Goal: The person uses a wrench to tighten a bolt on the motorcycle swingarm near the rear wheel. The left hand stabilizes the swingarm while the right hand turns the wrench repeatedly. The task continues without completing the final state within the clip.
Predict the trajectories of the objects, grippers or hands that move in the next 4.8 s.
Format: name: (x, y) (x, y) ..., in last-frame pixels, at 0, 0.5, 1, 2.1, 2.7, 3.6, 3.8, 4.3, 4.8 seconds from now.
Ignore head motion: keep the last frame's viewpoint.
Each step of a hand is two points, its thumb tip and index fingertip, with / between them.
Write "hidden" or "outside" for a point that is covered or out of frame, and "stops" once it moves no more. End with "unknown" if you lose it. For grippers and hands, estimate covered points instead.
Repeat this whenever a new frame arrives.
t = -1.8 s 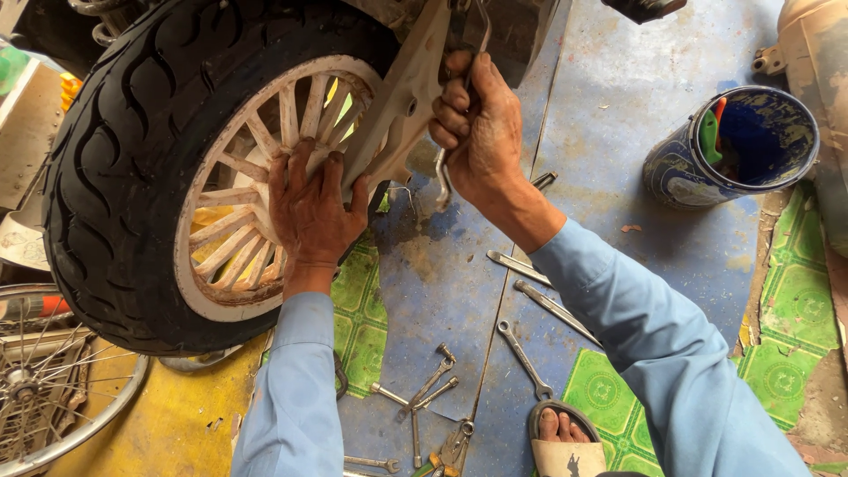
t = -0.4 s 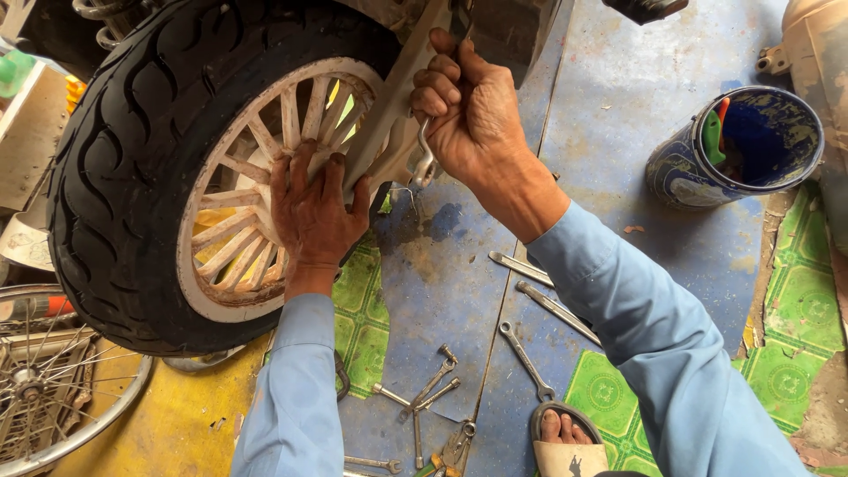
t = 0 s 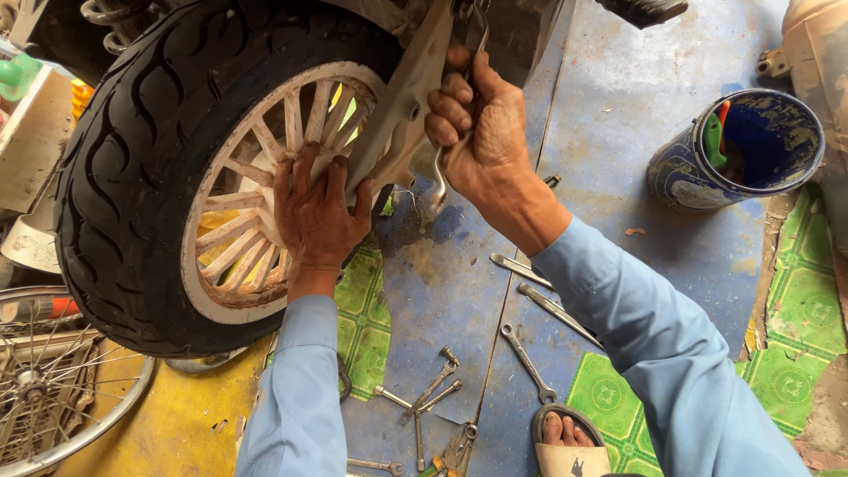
silver offset ring wrench: (458, 102) (475, 100) (473, 91) (475, 101) (474, 88) (448, 96) (454, 107) (475, 94) (453, 100)
right hand: (489, 54)/(459, 61) (487, 72)/(459, 88) (483, 64)/(451, 80) (493, 64)/(463, 84) (479, 67)/(455, 80) (478, 44)/(439, 48) (482, 61)/(446, 75) (487, 65)/(457, 87) (478, 56)/(436, 73)

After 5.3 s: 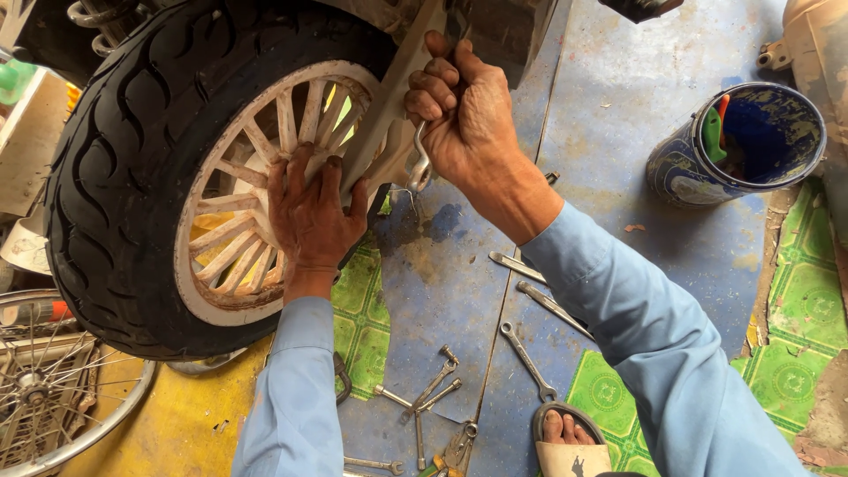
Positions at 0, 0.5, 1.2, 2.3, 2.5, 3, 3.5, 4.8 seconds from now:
silver offset ring wrench: (439, 93) (463, 96) (453, 97) (469, 88) (467, 88) (430, 92) (449, 107) (436, 101)
right hand: (468, 36)/(432, 38) (475, 65)/(447, 85) (471, 58)/(431, 76) (474, 61)/(451, 73) (471, 61)/(446, 68) (455, 43)/(420, 39) (472, 58)/(441, 66) (461, 52)/(423, 60)

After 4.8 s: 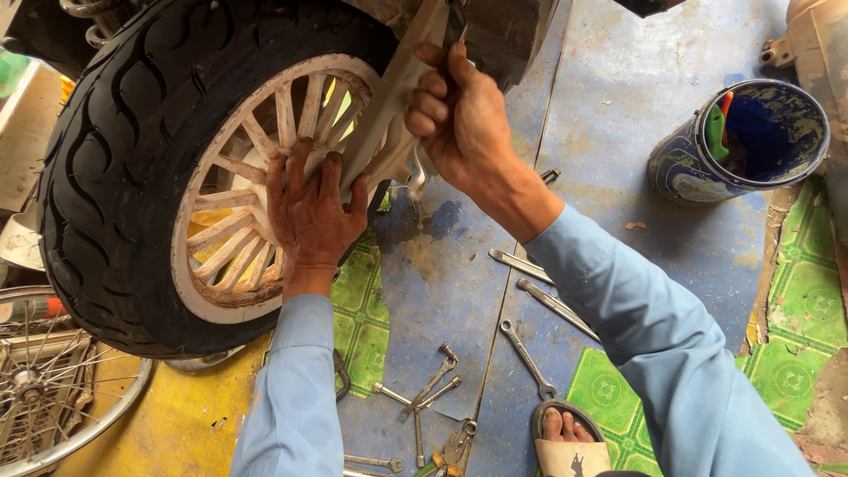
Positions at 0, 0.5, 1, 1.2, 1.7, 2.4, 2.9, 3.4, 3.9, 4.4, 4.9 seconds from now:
silver offset ring wrench: (437, 97) (438, 86) (449, 104) (468, 112) (465, 87) (447, 93) (474, 94) (473, 87) (432, 95) (452, 105) (466, 92)
right hand: (463, 46)/(424, 54) (469, 29)/(436, 32) (476, 56)/(439, 72) (471, 78)/(446, 98) (474, 61)/(441, 77) (477, 23)/(454, 42) (480, 66)/(456, 86) (481, 64)/(450, 85) (456, 47)/(423, 50) (475, 57)/(444, 60) (475, 65)/(447, 81)

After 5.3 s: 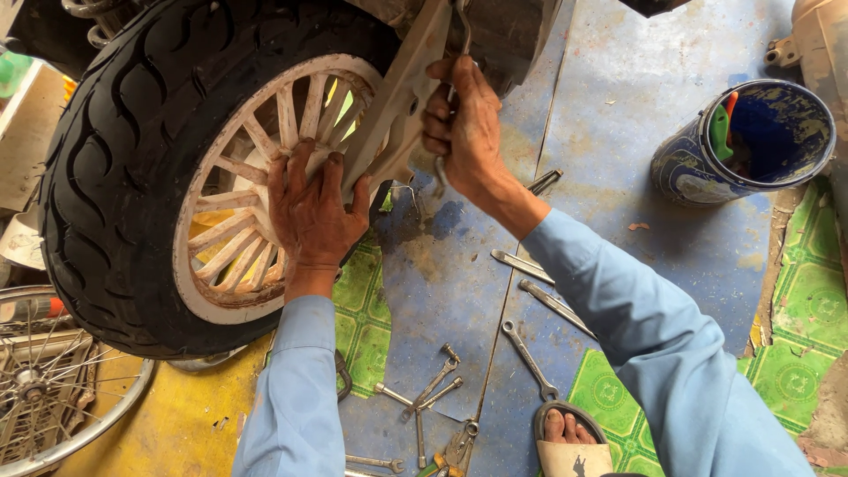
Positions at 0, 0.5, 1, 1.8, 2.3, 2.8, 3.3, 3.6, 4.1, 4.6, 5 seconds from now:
silver offset ring wrench: (452, 98) (442, 95) (467, 94) (441, 96) (451, 101) (466, 98) (472, 87) (454, 94) (434, 92) (467, 102) (475, 88)
right hand: (465, 61)/(434, 78) (474, 33)/(437, 44) (480, 66)/(448, 88) (471, 43)/(430, 61) (487, 41)/(439, 64) (476, 70)/(449, 85) (475, 61)/(454, 75) (468, 59)/(436, 73) (468, 33)/(431, 41) (481, 60)/(450, 79) (475, 62)/(456, 73)

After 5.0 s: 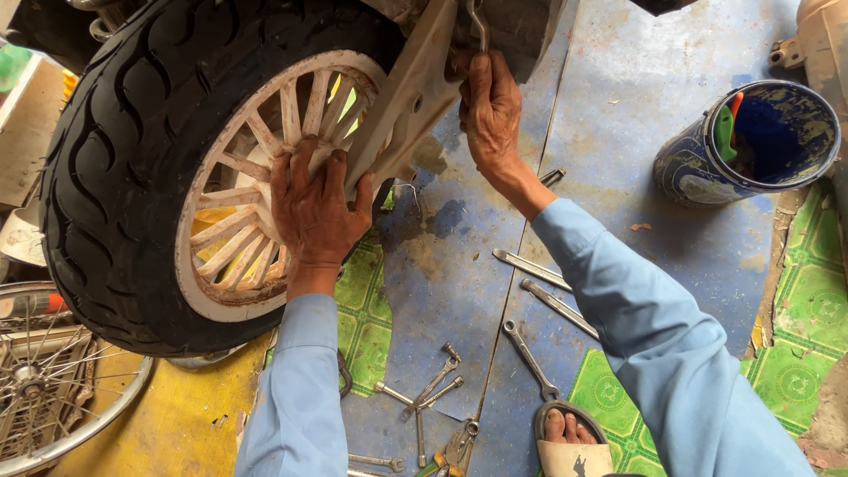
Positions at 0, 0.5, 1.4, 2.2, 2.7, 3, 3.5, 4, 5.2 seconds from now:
silver offset ring wrench: (478, 86) (457, 94) (470, 99) (442, 96) (443, 86) (463, 100) (476, 85) stops
right hand: (479, 60)/(459, 70) (474, 53)/(436, 71) (480, 62)/(454, 78) (471, 45)/(435, 54) (482, 23)/(442, 24) (476, 62)/(443, 78) (480, 60)/(454, 69) (476, 57)/(446, 75) (484, 55)/(449, 75)

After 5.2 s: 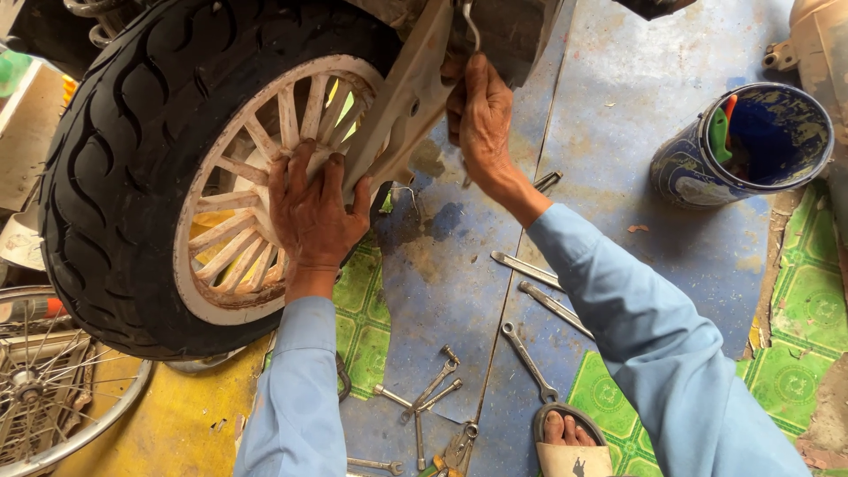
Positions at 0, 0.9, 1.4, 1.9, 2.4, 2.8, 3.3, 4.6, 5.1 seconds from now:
silver offset ring wrench: (470, 91) (441, 95) (469, 95) (468, 90) (442, 89) (463, 104) (470, 88) (470, 91) (447, 96)
right hand: (481, 59)/(447, 79) (470, 33)/(428, 48) (482, 55)/(448, 81) (479, 55)/(445, 84) (475, 27)/(435, 41) (490, 57)/(449, 85) (483, 56)/(451, 85) (483, 60)/(451, 88) (475, 43)/(433, 72)

